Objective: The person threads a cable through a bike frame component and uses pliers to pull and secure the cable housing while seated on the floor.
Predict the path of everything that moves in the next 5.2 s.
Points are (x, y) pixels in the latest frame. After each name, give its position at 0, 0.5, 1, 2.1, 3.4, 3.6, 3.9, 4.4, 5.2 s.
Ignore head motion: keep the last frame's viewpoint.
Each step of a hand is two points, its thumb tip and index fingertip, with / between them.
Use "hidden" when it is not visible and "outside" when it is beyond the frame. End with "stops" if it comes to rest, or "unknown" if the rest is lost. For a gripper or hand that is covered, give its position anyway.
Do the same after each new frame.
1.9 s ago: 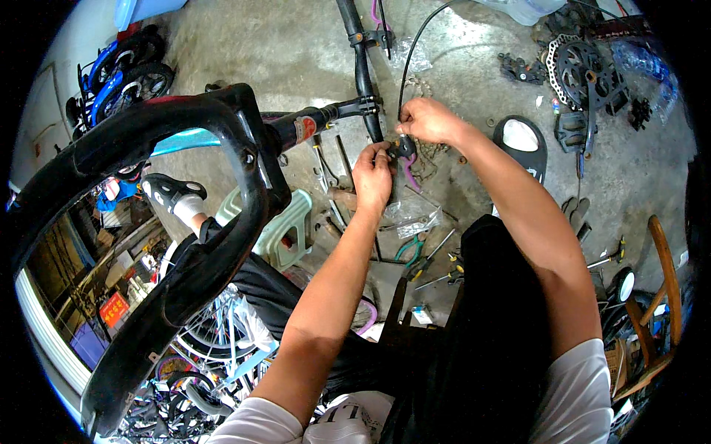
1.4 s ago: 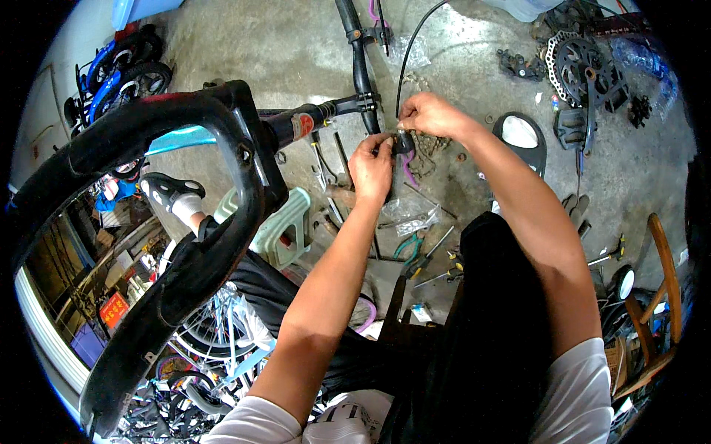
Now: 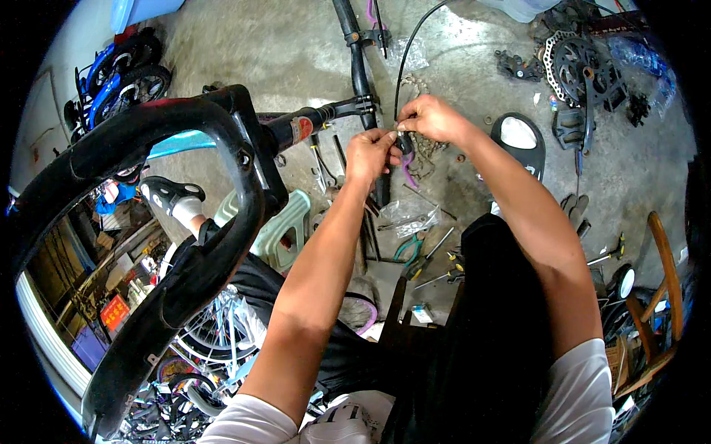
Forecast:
left hand: (394, 134)/(396, 138) (395, 133)/(397, 136) (393, 134)/(396, 136) (396, 135)/(396, 135) (392, 136)/(392, 140) (392, 135)/(392, 139) (393, 134)/(392, 139) (394, 133)/(394, 138) (395, 229)/(395, 231)
right hand: (402, 129)/(401, 122) (402, 129)/(400, 122) (401, 129)/(400, 121) (398, 130)/(402, 123) (397, 129)/(402, 123) (396, 130)/(406, 122) (396, 129)/(407, 121) (399, 128)/(410, 122) (471, 96)/(462, 90)

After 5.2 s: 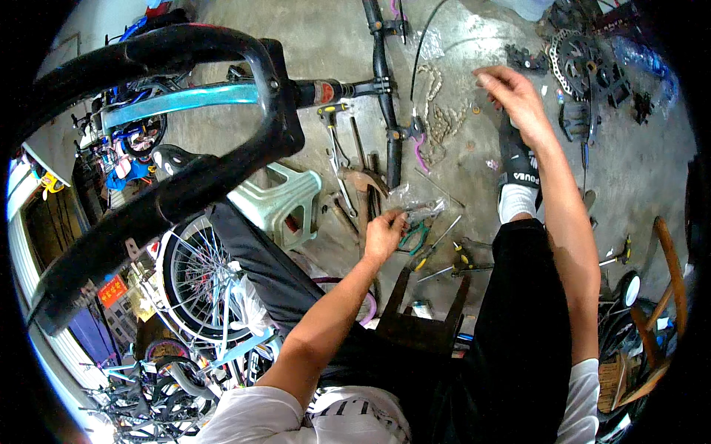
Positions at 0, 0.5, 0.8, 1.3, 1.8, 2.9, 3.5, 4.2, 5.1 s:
green-handled needle-nose pliers: (414, 238) (419, 233) (425, 237) (452, 139) (455, 125) (444, 123) (454, 123) stops
left hand: (403, 215)/(403, 219) (428, 246)/(411, 240) (419, 251)/(415, 243) (459, 167)/(457, 161) (414, 215)/(412, 215) (428, 231)/(422, 232) (413, 228)/(409, 226) (420, 246)/(409, 240) (428, 254)/(414, 247)
right hand: (480, 80)/(473, 77) (506, 80)/(491, 72) (489, 87)/(475, 84) (446, 151)/(456, 126) (474, 147)/(470, 129) (466, 137)/(458, 124) (475, 139)/(462, 115) (470, 136)/(461, 114) (462, 141)/(459, 126)

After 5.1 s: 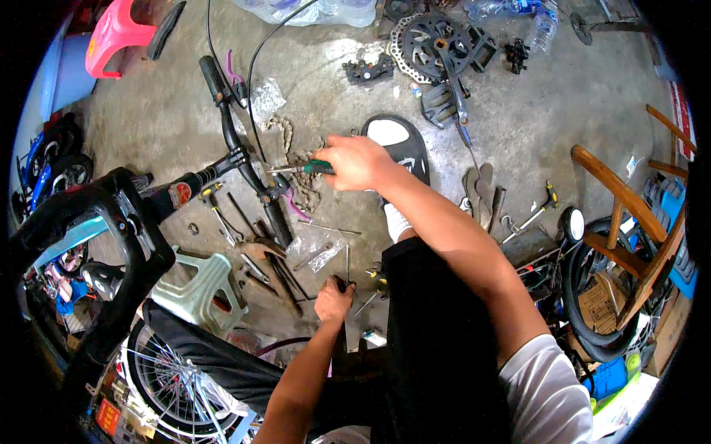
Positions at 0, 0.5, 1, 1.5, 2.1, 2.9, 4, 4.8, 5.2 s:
small blue-handled screwdriver: (465, 139) (465, 139) (463, 130) (262, 204) (250, 202) (261, 199) (247, 195) (267, 182) (261, 188)
left hand: (352, 287)/(337, 286) (342, 204)/(341, 201) (455, 149)/(455, 144) (273, 204)/(261, 199) (251, 205)/(248, 201) (261, 200)/(254, 217) (247, 200)/(247, 204) (285, 175)/(284, 172) (265, 181)/(265, 186)

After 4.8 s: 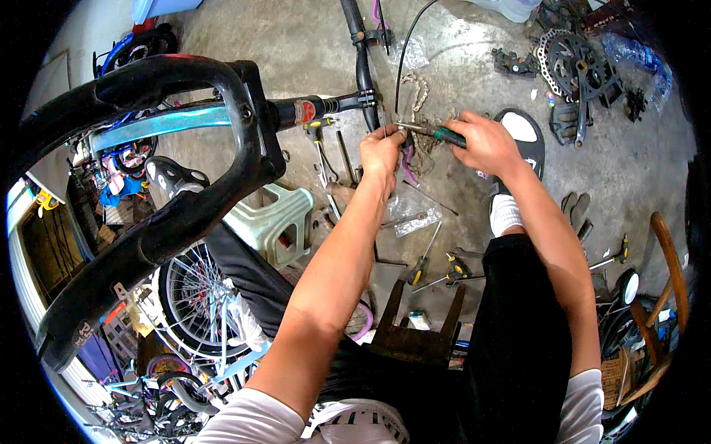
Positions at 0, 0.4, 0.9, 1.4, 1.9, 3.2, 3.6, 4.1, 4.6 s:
green-handled needle-nose pliers: (441, 133) (441, 134) (442, 133) (443, 134) (440, 133) (440, 134) (441, 134) (437, 134) (471, 92)
small blue-handled screwdriver: (384, 133) (378, 137) (381, 147) (383, 143) (376, 140) (387, 130) (379, 133) stops
left hand: (404, 133)/(403, 130) (384, 132)/(380, 137) (385, 147)/(384, 150) (384, 146)/(383, 148) (376, 139)/(372, 139) (397, 133)/(380, 119) (392, 137)/(381, 121) (393, 131)/(385, 121) (393, 134)/(389, 124)
right hand: (460, 147)/(449, 126) (460, 147)/(450, 126) (458, 147)/(450, 128) (459, 147)/(449, 126) (457, 147)/(449, 128) (457, 148)/(448, 127) (462, 150)/(451, 126) (467, 150)/(456, 127) (477, 110)/(472, 84)

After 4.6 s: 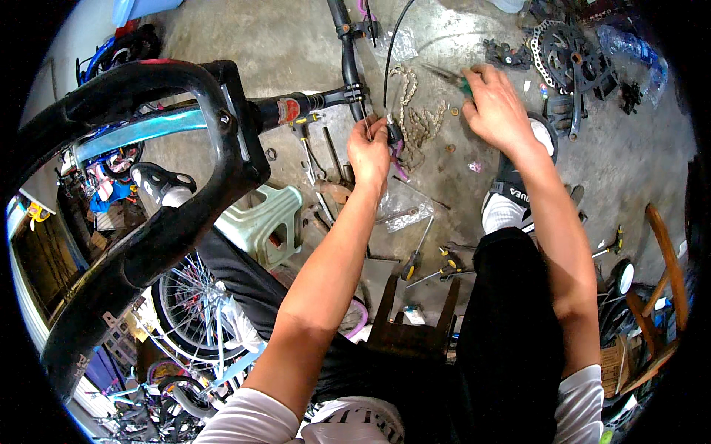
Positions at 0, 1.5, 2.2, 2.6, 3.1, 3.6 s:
green-handled needle-nose pliers: (462, 84) (477, 69) stops
small blue-handled screwdriver: (368, 129) (367, 131) (359, 140) (392, 220) (409, 236) (409, 236)
black brake cable with housing: (397, 27) (397, 27) (397, 27) (397, 27) (408, 3) (401, 12)
left hand: (382, 128)/(378, 118) (381, 132)/(378, 121) (373, 132)/(368, 126) (396, 220)/(387, 216) (390, 100)/(381, 102) (380, 110)/(375, 108)
right hand: (469, 103)/(464, 76) (385, 116)/(392, 110) (397, 112)/(402, 108) (401, 122)/(402, 120) stops

